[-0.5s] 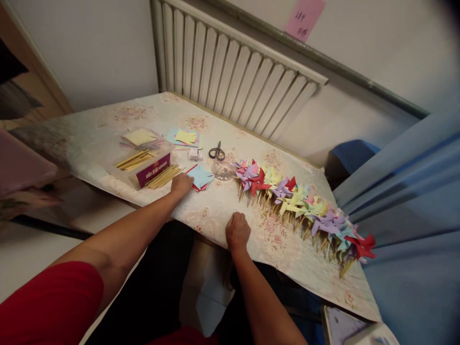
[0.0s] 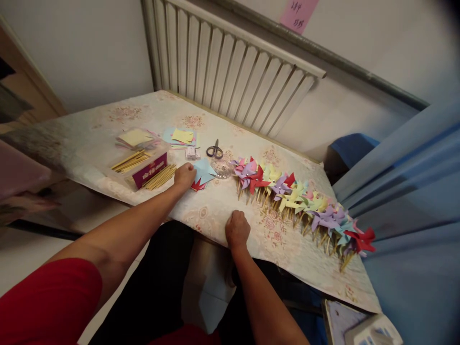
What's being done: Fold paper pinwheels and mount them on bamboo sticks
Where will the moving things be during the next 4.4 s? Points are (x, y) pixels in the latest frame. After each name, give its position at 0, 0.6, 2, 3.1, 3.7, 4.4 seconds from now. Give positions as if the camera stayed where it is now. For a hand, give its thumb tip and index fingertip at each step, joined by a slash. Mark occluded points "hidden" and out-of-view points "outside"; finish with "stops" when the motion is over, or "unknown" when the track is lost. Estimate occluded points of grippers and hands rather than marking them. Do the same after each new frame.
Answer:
light blue paper square: (203, 172) (224, 201) (229, 218) (228, 223) (228, 222) (231, 219)
left hand: (193, 171)/(194, 173) (212, 199)/(210, 201) (230, 220)/(232, 207) (231, 224)/(231, 208) stops
right hand: (234, 216)/(233, 217) (245, 216)/(240, 215) (249, 220)/(247, 220) (238, 227)/(229, 215) (234, 227)/(230, 214) (242, 226)/(238, 216)

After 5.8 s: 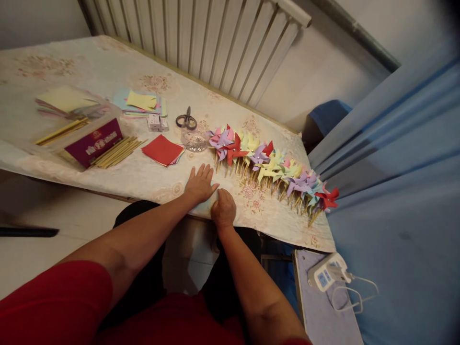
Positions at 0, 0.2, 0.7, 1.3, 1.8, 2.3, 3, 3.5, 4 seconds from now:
left hand: (218, 183)/(212, 169) (219, 181)/(213, 167) (220, 178)/(214, 165) (218, 183)/(212, 169) (216, 186)/(210, 172) (216, 190)/(210, 175) (215, 197)/(209, 180) (215, 197)/(210, 178) (193, 177)/(193, 171)

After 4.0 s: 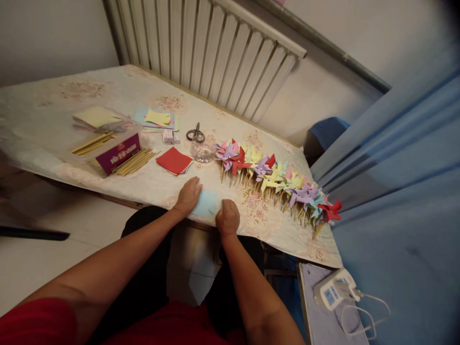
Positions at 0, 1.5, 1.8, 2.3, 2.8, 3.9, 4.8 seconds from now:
light blue paper square: (206, 203) (205, 173) (204, 168) (205, 167) (208, 171) (202, 165) (206, 165)
left hand: (201, 186)/(201, 180) (200, 169)/(195, 159) (198, 164)/(196, 156) (198, 162)/(197, 155) (203, 166)/(204, 163) (202, 165)/(202, 162) (206, 168)/(205, 168)
right hand: (226, 209)/(221, 202) (225, 209)/(220, 201) (225, 209)/(221, 200) (224, 181)/(223, 178) (215, 173)/(214, 178) (214, 178)/(209, 175) (210, 174)/(207, 178)

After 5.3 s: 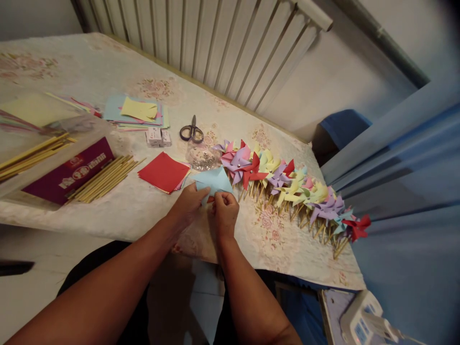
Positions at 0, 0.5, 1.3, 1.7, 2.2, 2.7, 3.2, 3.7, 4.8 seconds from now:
light blue paper square: (212, 182) (214, 183) (210, 185) (212, 194) (216, 201) (219, 196) (221, 192) (219, 191) (212, 184)
left hand: (216, 189)/(210, 192) (217, 192)/(210, 194) (212, 190)/(210, 188) (210, 200)/(209, 196) (210, 206)/(212, 206) (216, 201)/(215, 197) (222, 198)/(221, 202) (219, 195)/(218, 198) (214, 187)/(208, 195)
right hand: (218, 193)/(215, 197) (218, 194)/(213, 199) (232, 191)/(231, 192) (223, 193)/(221, 198) (214, 201)/(215, 198) (219, 195)/(220, 193) (223, 193)/(224, 192) (221, 193)/(223, 191) (218, 195)/(216, 199)

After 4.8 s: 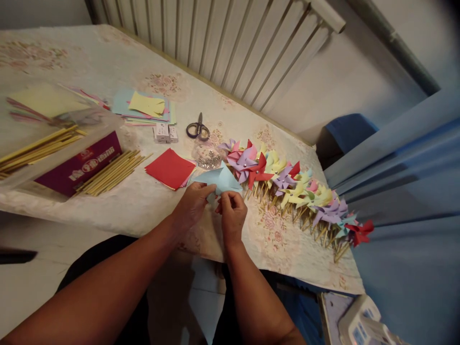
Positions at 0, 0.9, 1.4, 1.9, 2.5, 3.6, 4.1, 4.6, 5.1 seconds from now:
light blue paper square: (219, 182) (221, 184) (221, 184) (221, 184) (223, 194) (229, 197) (230, 193) (228, 193) (220, 186)
left hand: (221, 186)/(215, 194) (221, 190)/(216, 193) (220, 190)/(217, 193) (220, 191)/(216, 194) (220, 198)/(220, 198) (222, 194)/(219, 197) (229, 199)/(229, 198) (228, 196)/(227, 198) (219, 185)/(218, 190)
right hand: (224, 193)/(222, 198) (225, 193)/(223, 200) (224, 193)/(222, 199) (223, 193)/(222, 199) (234, 193)/(230, 197) (225, 197)/(227, 193) (231, 193)/(232, 190) (228, 193)/(228, 192) (242, 196)/(240, 195)

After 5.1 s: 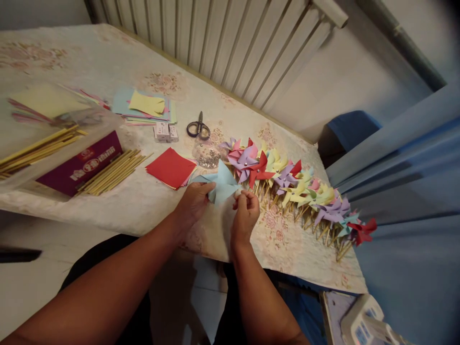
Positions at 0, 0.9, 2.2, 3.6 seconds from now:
light blue paper square: (221, 185) (224, 185) (222, 184) (232, 192)
left hand: (220, 184)/(218, 189) (223, 188)/(217, 194) (220, 187)/(219, 191) (227, 194)/(227, 194)
right hand: (243, 194)/(241, 194) (226, 192)/(225, 197) (249, 189)/(245, 191) (233, 193)/(234, 193)

